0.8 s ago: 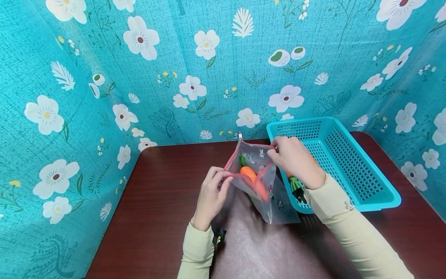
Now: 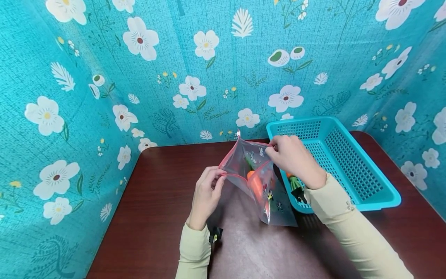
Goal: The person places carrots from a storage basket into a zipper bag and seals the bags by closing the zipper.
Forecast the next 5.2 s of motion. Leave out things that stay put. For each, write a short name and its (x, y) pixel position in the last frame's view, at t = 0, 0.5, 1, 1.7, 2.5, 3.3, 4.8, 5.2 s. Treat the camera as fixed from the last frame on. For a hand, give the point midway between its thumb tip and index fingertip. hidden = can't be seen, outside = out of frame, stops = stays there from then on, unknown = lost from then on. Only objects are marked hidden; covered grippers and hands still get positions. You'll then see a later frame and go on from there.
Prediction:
clear zipper bag with pink seal: (256, 183) (255, 183) (254, 187) (255, 195) (258, 193) stops
orange carrot with green leaves: (255, 184) (255, 186) (265, 187) (263, 182) (262, 174) stops
left hand: (229, 177) (228, 174) (231, 175) (238, 180) (240, 182) stops
right hand: (275, 150) (276, 152) (268, 163) (273, 170) (291, 137) (298, 128) (291, 161) (292, 167)

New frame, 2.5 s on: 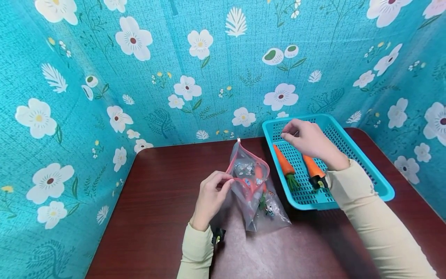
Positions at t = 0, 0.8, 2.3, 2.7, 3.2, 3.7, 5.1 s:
orange carrot with green stalks: (285, 164) (285, 164) (285, 164) (285, 164) (285, 164) (281, 164) (287, 155)
right hand: (287, 135) (293, 126) (287, 159) (288, 164) (287, 165) (287, 166) (291, 157)

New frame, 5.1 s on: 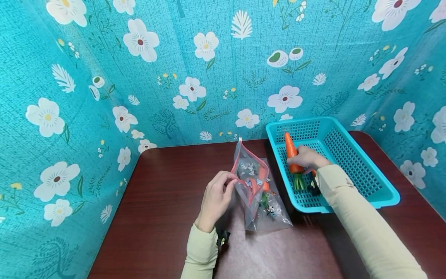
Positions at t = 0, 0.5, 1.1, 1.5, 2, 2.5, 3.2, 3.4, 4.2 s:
orange carrot with green stalks: (293, 156) (294, 148) (296, 140) (296, 133) (293, 128) (292, 124) (282, 123) (280, 125) (262, 140)
right hand: (295, 159) (297, 150) (298, 143) (298, 135) (296, 130) (294, 126) (281, 126) (278, 127) (263, 142)

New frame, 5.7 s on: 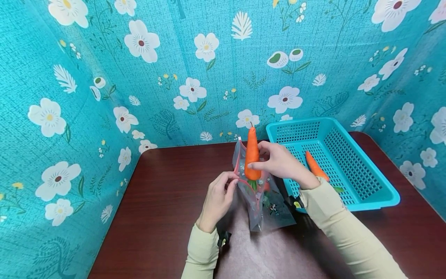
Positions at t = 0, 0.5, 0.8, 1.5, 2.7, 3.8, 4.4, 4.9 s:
clear zipper bag with pink seal: (260, 193) (260, 192) (260, 191) (258, 182) (257, 175) (251, 181) (252, 185) (254, 186)
orange carrot with green stalks: (253, 158) (248, 171) (248, 171) (248, 167) (253, 168) (245, 179) (244, 181) (244, 182)
left hand: (242, 180) (242, 181) (242, 180) (234, 176) (229, 175) (224, 169) (231, 173) (235, 176)
right hand: (255, 160) (257, 160) (265, 158) (263, 153) (274, 138) (268, 156) (269, 166) (270, 168)

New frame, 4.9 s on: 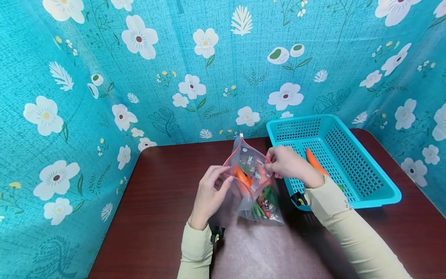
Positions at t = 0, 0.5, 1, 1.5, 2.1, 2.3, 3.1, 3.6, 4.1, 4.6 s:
right hand: (271, 166) (272, 167) (273, 168) (274, 168) (270, 166) (269, 164) (272, 153) (285, 134) (301, 122) (304, 122)

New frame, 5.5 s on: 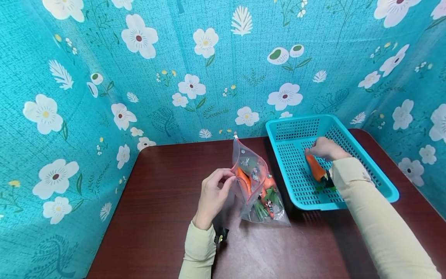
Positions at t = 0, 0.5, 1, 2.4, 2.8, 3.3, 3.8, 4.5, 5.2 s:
orange carrot with green leaves: (316, 167) (316, 167) (316, 167) (315, 166) (315, 166) (313, 162) (310, 156) (305, 148) (302, 144)
right hand: (315, 153) (318, 160) (318, 164) (317, 168) (317, 170) (314, 165) (311, 158) (305, 149) (301, 144)

